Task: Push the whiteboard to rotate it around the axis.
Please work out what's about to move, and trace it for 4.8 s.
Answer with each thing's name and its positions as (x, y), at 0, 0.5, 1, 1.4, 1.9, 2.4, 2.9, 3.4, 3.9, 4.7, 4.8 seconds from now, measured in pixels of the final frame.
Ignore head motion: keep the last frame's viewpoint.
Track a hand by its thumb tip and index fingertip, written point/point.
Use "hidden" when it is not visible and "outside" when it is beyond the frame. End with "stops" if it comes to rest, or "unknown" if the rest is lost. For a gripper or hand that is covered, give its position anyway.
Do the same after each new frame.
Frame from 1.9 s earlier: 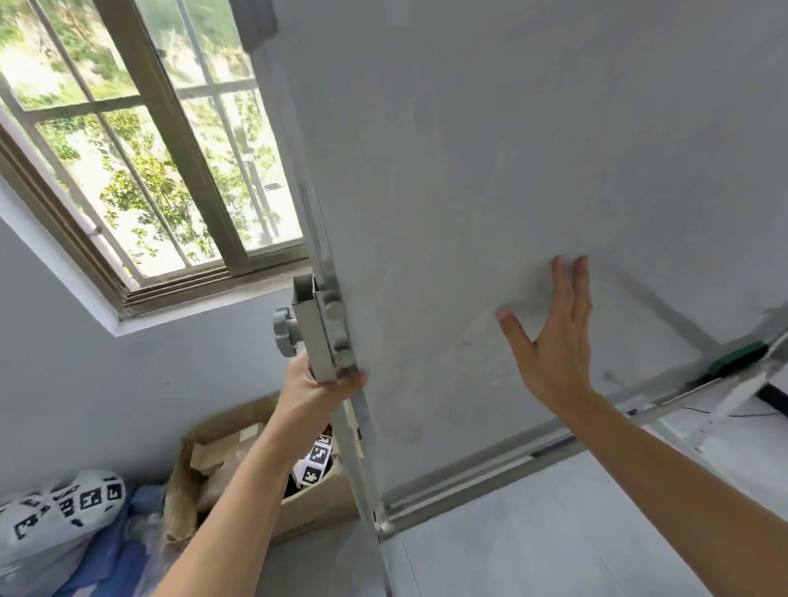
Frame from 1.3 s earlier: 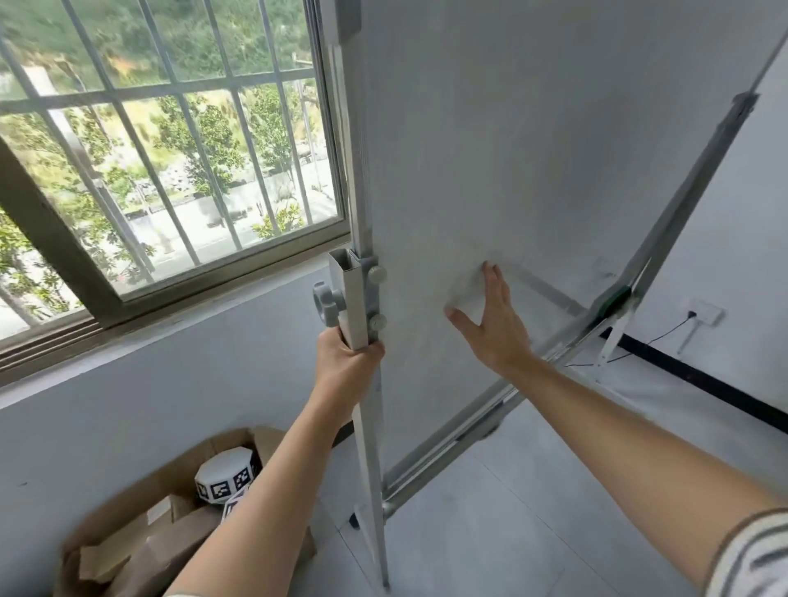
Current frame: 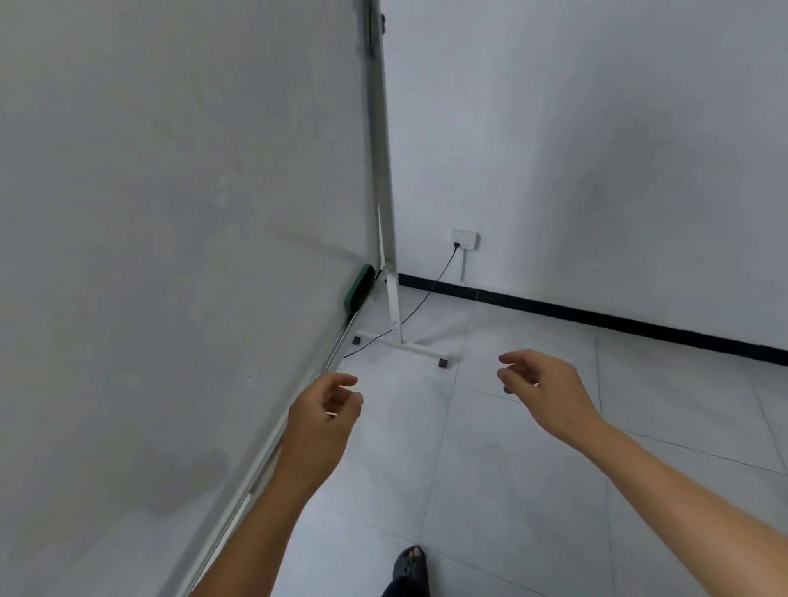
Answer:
rolling whiteboard on metal stand: (172, 246) (172, 246) (172, 246) (240, 60) (332, 27) (451, 38) (635, 47) outside outside outside outside
left hand: (358, 397)/(360, 386) (423, 215)/(424, 206) (383, 96)/(376, 88) (381, 61)/(365, 58) (425, 42)/(412, 48) (527, 60)/(519, 63) (665, 64)/(663, 61) outside outside outside outside
right hand: (501, 373)/(497, 364) (516, 226)/(514, 222) (409, 127)/(403, 116) (379, 147)/(375, 143) (420, 146)/(401, 144) (502, 167)/(481, 160) (614, 182)/(590, 174) (726, 196)/(702, 188) outside outside outside

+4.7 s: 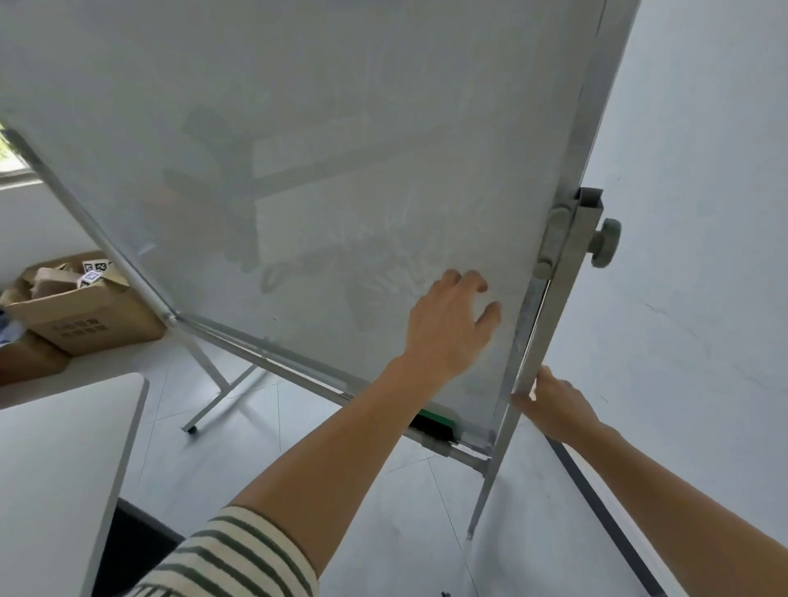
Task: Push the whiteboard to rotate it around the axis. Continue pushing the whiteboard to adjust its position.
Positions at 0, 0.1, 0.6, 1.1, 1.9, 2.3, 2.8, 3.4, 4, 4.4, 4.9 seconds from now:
rolling whiteboard on metal stand: (326, 191) (332, 211) (249, 247) (249, 247) (165, 131) (227, 123) (286, 120) (283, 108) (292, 106) (280, 123) (285, 140)
left hand: (496, 302)/(482, 288) (454, 326)/(444, 316) (133, 447)/(133, 440) (59, 369)/(59, 367) (110, 171)/(97, 165) (172, 157)/(165, 147) (175, 113)/(175, 112) (197, 73)/(205, 83) (226, 98)/(231, 93) (229, 109)/(233, 101) (233, 124)/(239, 117)
right hand: (515, 395)/(528, 390) (512, 443)/(528, 448) (299, 452)/(296, 446) (196, 325)/(197, 316) (153, 215)/(142, 203) (203, 188)/(204, 185) (237, 166)/(241, 156) (253, 192)/(273, 190) (240, 172)/(262, 171) (260, 172)/(271, 178) (273, 203)/(278, 212)

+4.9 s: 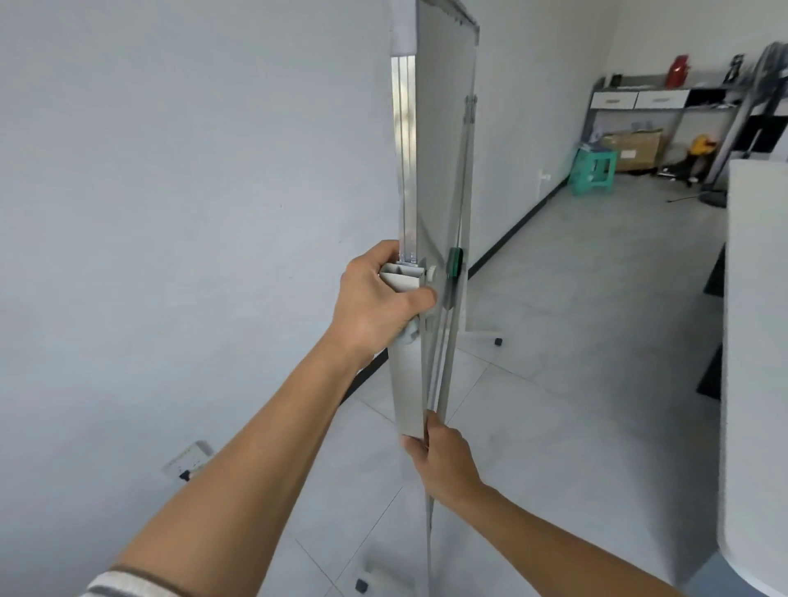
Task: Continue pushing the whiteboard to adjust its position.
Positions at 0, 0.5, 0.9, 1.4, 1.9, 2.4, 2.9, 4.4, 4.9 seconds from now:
rolling whiteboard on metal stand: (440, 209) (431, 164) (434, 141) (469, 107) (494, 88) (535, 76) (569, 68) (665, 52) (701, 48)
left hand: (429, 296)/(418, 274) (438, 220)/(437, 200) (439, 182)/(438, 164) (465, 147)/(463, 131) (491, 122)/(495, 112) (524, 106)/(526, 101) (553, 94)/(555, 90) (644, 70)/(646, 66) (681, 63)/(683, 59)
right hand: (406, 432)/(412, 425) (417, 339)/(425, 336) (421, 285)/(428, 286) (435, 227)/(454, 216) (466, 195)/(475, 183) (499, 172)/(508, 165) (528, 152)/(541, 148) (617, 119)/(631, 115) (652, 109)/(666, 107)

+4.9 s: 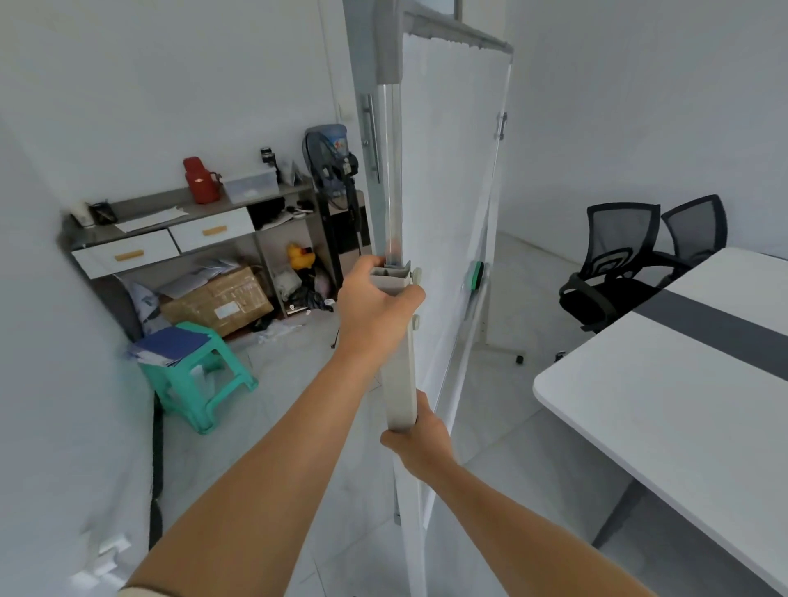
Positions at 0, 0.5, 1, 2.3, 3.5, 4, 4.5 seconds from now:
rolling whiteboard on metal stand: (446, 215) (427, 161) (411, 137) (398, 119) (425, 186) stops
left hand: (413, 292)/(404, 269) (395, 203)/(390, 191) (380, 166)/(378, 157) (364, 136)/(363, 129) (405, 154)/(403, 150) (480, 176)/(482, 173) (526, 140)/(527, 137)
right hand: (386, 437)/(402, 390) (377, 307)/(395, 281) (369, 247)/(388, 232) (361, 190)/(376, 180) (441, 197)/(444, 201) (513, 196)/(517, 200) (556, 141)/(558, 150)

